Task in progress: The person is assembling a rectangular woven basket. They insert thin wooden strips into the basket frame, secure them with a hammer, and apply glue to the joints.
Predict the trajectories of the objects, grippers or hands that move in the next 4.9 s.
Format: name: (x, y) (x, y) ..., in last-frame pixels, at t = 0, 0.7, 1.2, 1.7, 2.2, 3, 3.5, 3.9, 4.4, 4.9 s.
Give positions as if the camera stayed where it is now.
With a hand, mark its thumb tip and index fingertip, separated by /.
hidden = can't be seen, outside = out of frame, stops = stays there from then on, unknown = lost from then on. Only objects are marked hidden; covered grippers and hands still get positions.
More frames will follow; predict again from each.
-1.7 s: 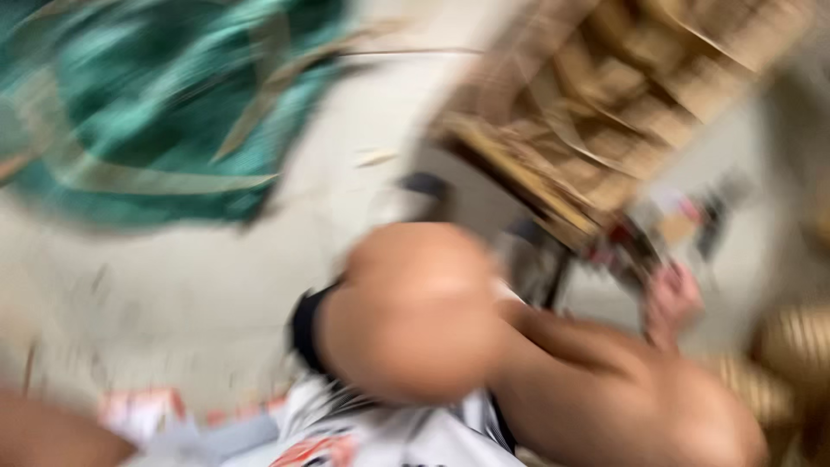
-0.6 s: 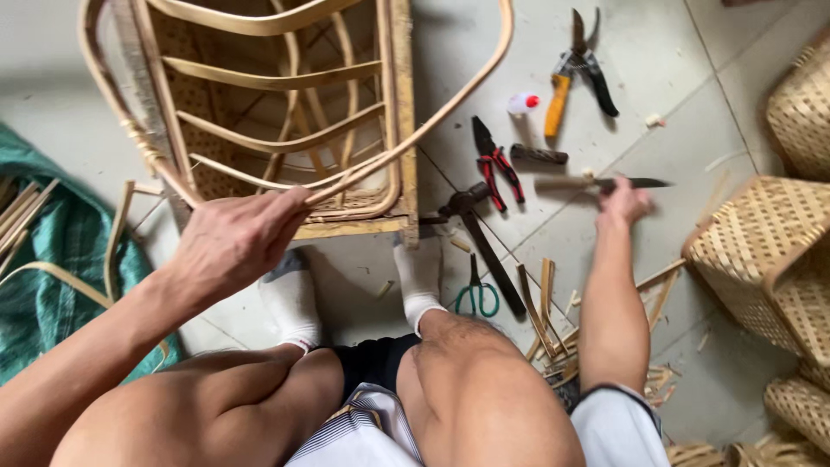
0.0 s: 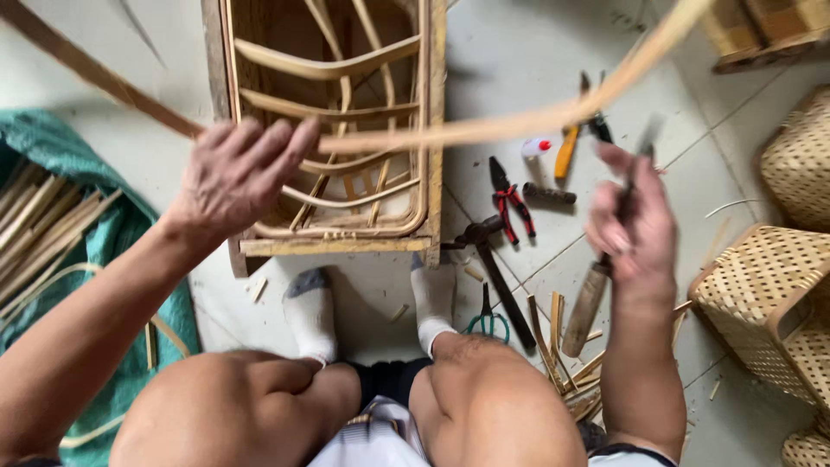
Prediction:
bent bamboo rim hoop: (389, 139) (267, 124) (343, 212) (402, 240) (406, 240) (405, 253) (386, 267) (374, 265) (339, 214) (70, 241)
wooden-handled knife: (610, 246) (528, 203) (487, 235) (478, 258) (477, 307) (474, 313) (491, 315) (514, 305) (580, 262) (586, 244)
left hand: (286, 153)/(310, 116) (339, 141)/(387, 61) (270, 183)/(300, 187) (406, 259)/(410, 226) (364, 264)/(374, 240) (346, 298)/(370, 234) (344, 321)/(355, 245) (339, 330)/(334, 263) (315, 226)/(311, 224) (119, 292)/(119, 281)
right hand: (654, 159)/(608, 156) (507, 126)/(472, 140) (464, 183)/(445, 175) (441, 212)/(433, 214) (453, 271)/(435, 234) (436, 278)/(409, 253) (454, 271)/(425, 250) (473, 260)/(448, 232) (579, 220)/(573, 218) (476, 158)/(479, 146)

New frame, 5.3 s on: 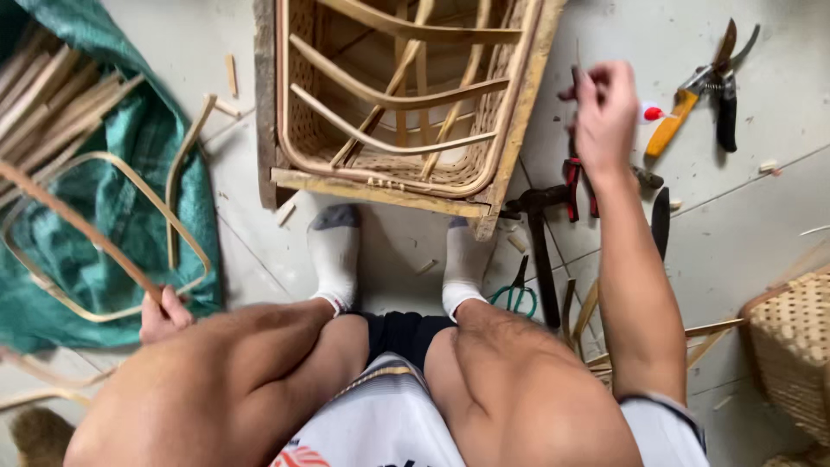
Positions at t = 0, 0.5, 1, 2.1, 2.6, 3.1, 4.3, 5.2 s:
bent bamboo rim hoop: (78, 223) (151, 225) stops
thin bamboo sliver: (577, 62) (425, 186) (423, 185) (432, 183) (441, 183) (443, 186) (443, 185) (442, 193)
left hand: (211, 286)/(207, 283) (333, 217)/(342, 197) (395, 238)/(414, 215) (397, 232)/(411, 203) (395, 229)/(413, 192) (397, 233)/(413, 203) (390, 238)/(391, 210) (457, 240)/(446, 205)
right hand: (579, 83)/(576, 79) (439, 203)/(433, 190) (445, 201)/(440, 192) (451, 196)/(446, 184) (462, 193)/(456, 182) (470, 197)/(462, 188) (470, 190)/(463, 180) (468, 192)/(458, 190)

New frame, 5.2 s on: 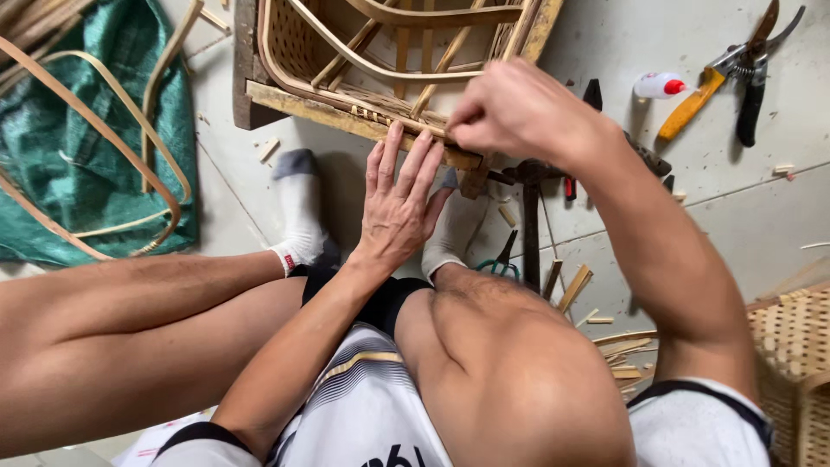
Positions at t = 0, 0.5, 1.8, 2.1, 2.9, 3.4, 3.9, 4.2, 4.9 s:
small glue bottle with red cap: (658, 87) (658, 87) (474, 162) (458, 155) (611, 68) (598, 40) stops
left hand: (445, 190)/(439, 144) (442, 187)/(440, 142) (438, 184)/(448, 146) (441, 184)/(449, 146) (438, 183)/(422, 134) (428, 172)/(429, 125) (411, 177)/(437, 125) (416, 173)/(436, 124) (414, 167)/(436, 117)
right hand: (464, 131)/(455, 129) (445, 141)/(454, 136) (486, 185)/(493, 141) (484, 176)/(482, 135) (600, 82)/(628, 68) (601, 134)/(603, 127) (483, 131)/(478, 125) (485, 131)/(477, 120) (479, 135)/(481, 127)

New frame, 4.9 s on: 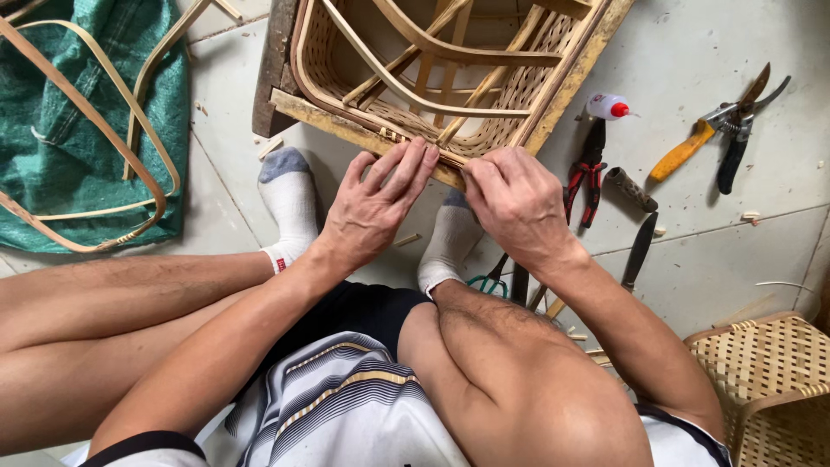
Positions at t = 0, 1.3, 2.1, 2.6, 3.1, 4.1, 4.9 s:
small glue bottle with red cap: (607, 106) (607, 106) (607, 106) (593, 106) (509, 198) (437, 195) (528, 176)
left hand: (403, 194)/(431, 150) (418, 194)/(439, 150) (416, 198)/(445, 157) (428, 201)/(442, 165) (432, 203)/(446, 168) (434, 205)/(450, 173) (442, 206)/(452, 169)
right hand: (474, 173)/(477, 168) (468, 167)/(461, 146) (462, 165)/(472, 161) (579, 111)/(625, 91) (515, 213)/(533, 173) (463, 205)/(465, 173) (540, 187)/(542, 152)

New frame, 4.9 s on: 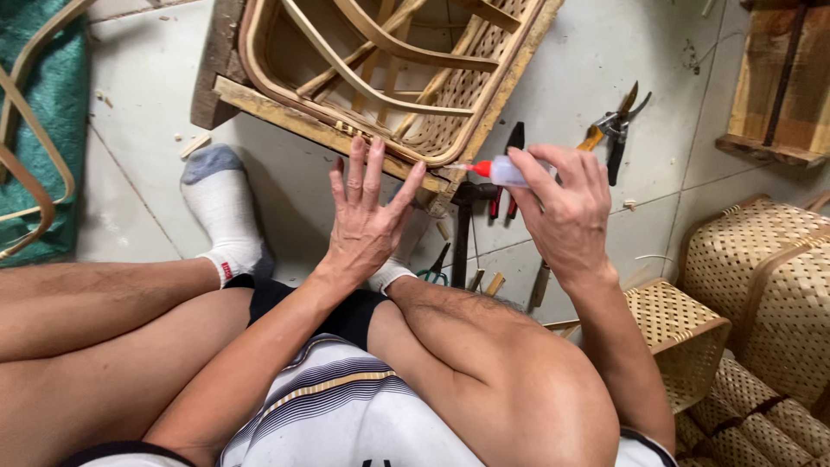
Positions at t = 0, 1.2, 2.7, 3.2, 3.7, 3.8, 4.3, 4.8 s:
small glue bottle with red cap: (508, 171) (482, 163) (514, 118) (535, 60) (566, 10) (569, 10) (573, 81) (523, 176)
left hand: (406, 202)/(423, 165) (412, 206)/(427, 165) (412, 198)/(428, 162) (411, 196)/(426, 163) (407, 177)/(410, 145) (404, 171)/(406, 143) (405, 176)/(415, 145) (406, 197)/(405, 143)
right hand: (507, 182)/(513, 151) (482, 163)/(472, 176) (520, 107)/(497, 125) (534, 61)/(515, 89) (569, 4)/(544, 40) (570, 8)/(544, 42) (559, 84)/(555, 85) (499, 184)/(520, 166)

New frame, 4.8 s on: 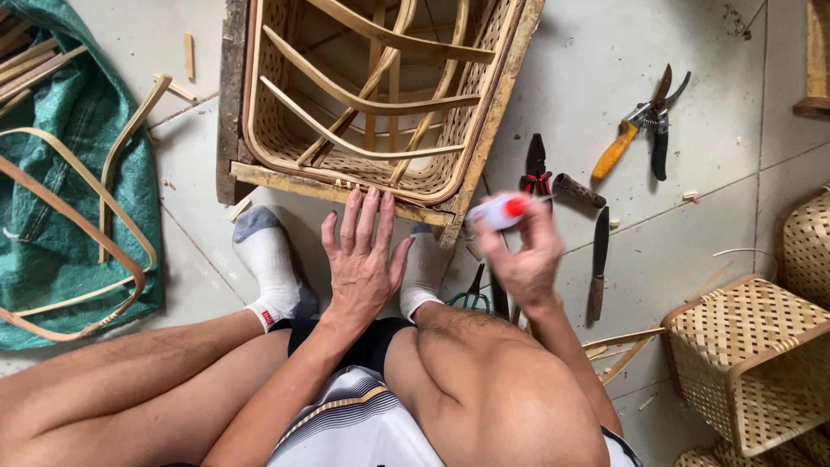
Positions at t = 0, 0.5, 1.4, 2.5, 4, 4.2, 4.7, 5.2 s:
small glue bottle with red cap: (498, 213) (472, 211) (519, 118) (519, 118) (518, 207) (545, 204) (542, 108) (521, 110)
left hand: (405, 241)/(386, 198) (406, 241)/(392, 200) (408, 250)/(392, 198) (411, 246)/(408, 204) (410, 242)/(397, 210) (392, 226)/(383, 202) (382, 216)/(374, 214) (377, 198)/(385, 215)
right hand: (481, 221)/(500, 199) (463, 215)/(479, 196) (437, 222)/(435, 209) (435, 200)/(429, 196) (511, 215)/(529, 190) (522, 204)/(541, 183) (526, 112)/(547, 95) (448, 214)/(452, 195)

